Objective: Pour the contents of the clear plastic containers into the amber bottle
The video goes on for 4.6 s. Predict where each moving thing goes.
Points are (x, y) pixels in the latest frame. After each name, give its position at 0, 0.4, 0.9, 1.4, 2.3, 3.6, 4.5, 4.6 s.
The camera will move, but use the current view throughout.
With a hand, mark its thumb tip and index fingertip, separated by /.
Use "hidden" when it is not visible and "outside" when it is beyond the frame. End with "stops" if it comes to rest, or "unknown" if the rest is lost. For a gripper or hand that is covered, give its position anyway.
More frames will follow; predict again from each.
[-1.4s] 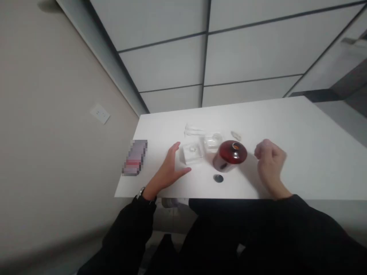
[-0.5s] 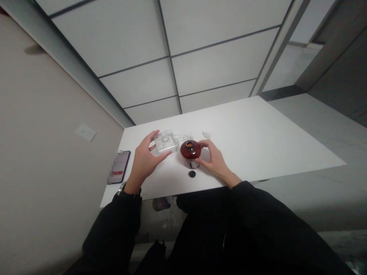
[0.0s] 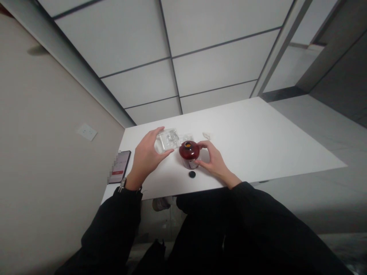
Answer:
clear square container: (168, 141) (168, 140) (170, 139) (171, 138) (174, 138) stops
left hand: (172, 149)/(164, 128) (172, 149)/(166, 128) (174, 147)/(167, 127) (175, 146)/(169, 126) (176, 143)/(171, 125) (173, 142)/(174, 126) stops
right hand: (192, 161)/(196, 146) (190, 162)/(195, 146) (189, 161)/(194, 147) (189, 161)/(194, 147) (189, 161)/(194, 147) (205, 150)/(200, 145) stops

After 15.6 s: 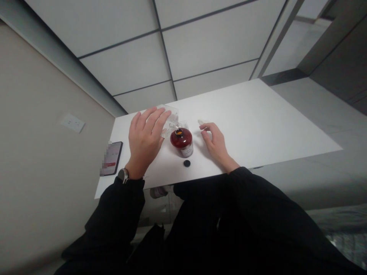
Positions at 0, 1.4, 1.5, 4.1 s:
clear square container: (170, 119) (170, 119) (170, 119) (152, 140)
white table: (202, 134) (202, 134) (202, 134) (193, 133)
left hand: (162, 130)/(169, 112) (164, 129)/(171, 111) (163, 128)/(170, 111) (137, 192)/(138, 193)
right hand: (202, 131)/(200, 130) (203, 131)/(200, 130) (203, 131)/(200, 130) (294, 124)/(310, 127)

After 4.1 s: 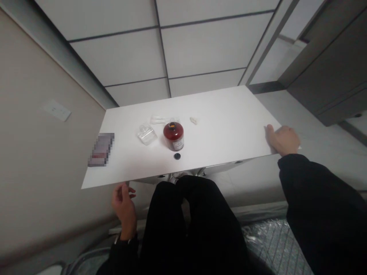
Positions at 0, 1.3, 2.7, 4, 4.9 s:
amber bottle: (174, 135) (174, 135) (174, 135) (226, 126) (225, 125)
left hand: (126, 182)/(127, 183) (118, 175)/(121, 176) (127, 179)/(128, 190) (177, 126)/(171, 114) (212, 104)/(212, 91)
right hand: (269, 127)/(281, 131) (268, 128)/(277, 130) (187, 139)/(189, 123) (219, 132)/(230, 119) (220, 131)/(229, 119)

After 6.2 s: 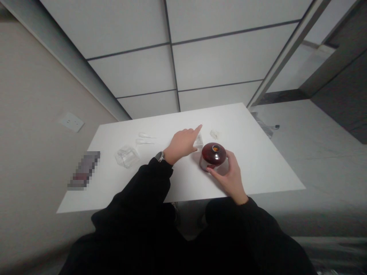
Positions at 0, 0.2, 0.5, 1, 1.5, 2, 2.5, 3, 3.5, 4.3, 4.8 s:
clear square container: (127, 157) (127, 157) (127, 158) (128, 159) (152, 158) (163, 157) (163, 157) (163, 157) (164, 158) (162, 152) (164, 154)
amber bottle: (213, 157) (213, 158) (211, 158) (208, 161) (207, 162) (206, 162) (205, 161) (205, 161) (203, 164) stops
clear plastic pipettes: (145, 138) (145, 138) (145, 138) (145, 138) (145, 138) (145, 138) (163, 136) (172, 132) stops
left hand: (197, 148)/(201, 125) (196, 153)/(199, 124) (139, 150)/(120, 127) (132, 163)/(114, 148) (154, 166)/(143, 144) (138, 154)/(135, 135) (158, 141)/(164, 131) (151, 139)/(154, 130) (164, 165)/(159, 144) (165, 160)/(156, 140) (165, 161)/(158, 143)
right hand: (205, 167)/(218, 151) (205, 168)/(217, 151) (205, 169)/(215, 152) (202, 172)/(211, 155) (202, 173)/(211, 156) (202, 174)/(209, 155) (201, 173)/(208, 154) (201, 173)/(208, 155) (201, 179)/(205, 157) (204, 151)/(205, 128) (206, 149)/(207, 130)

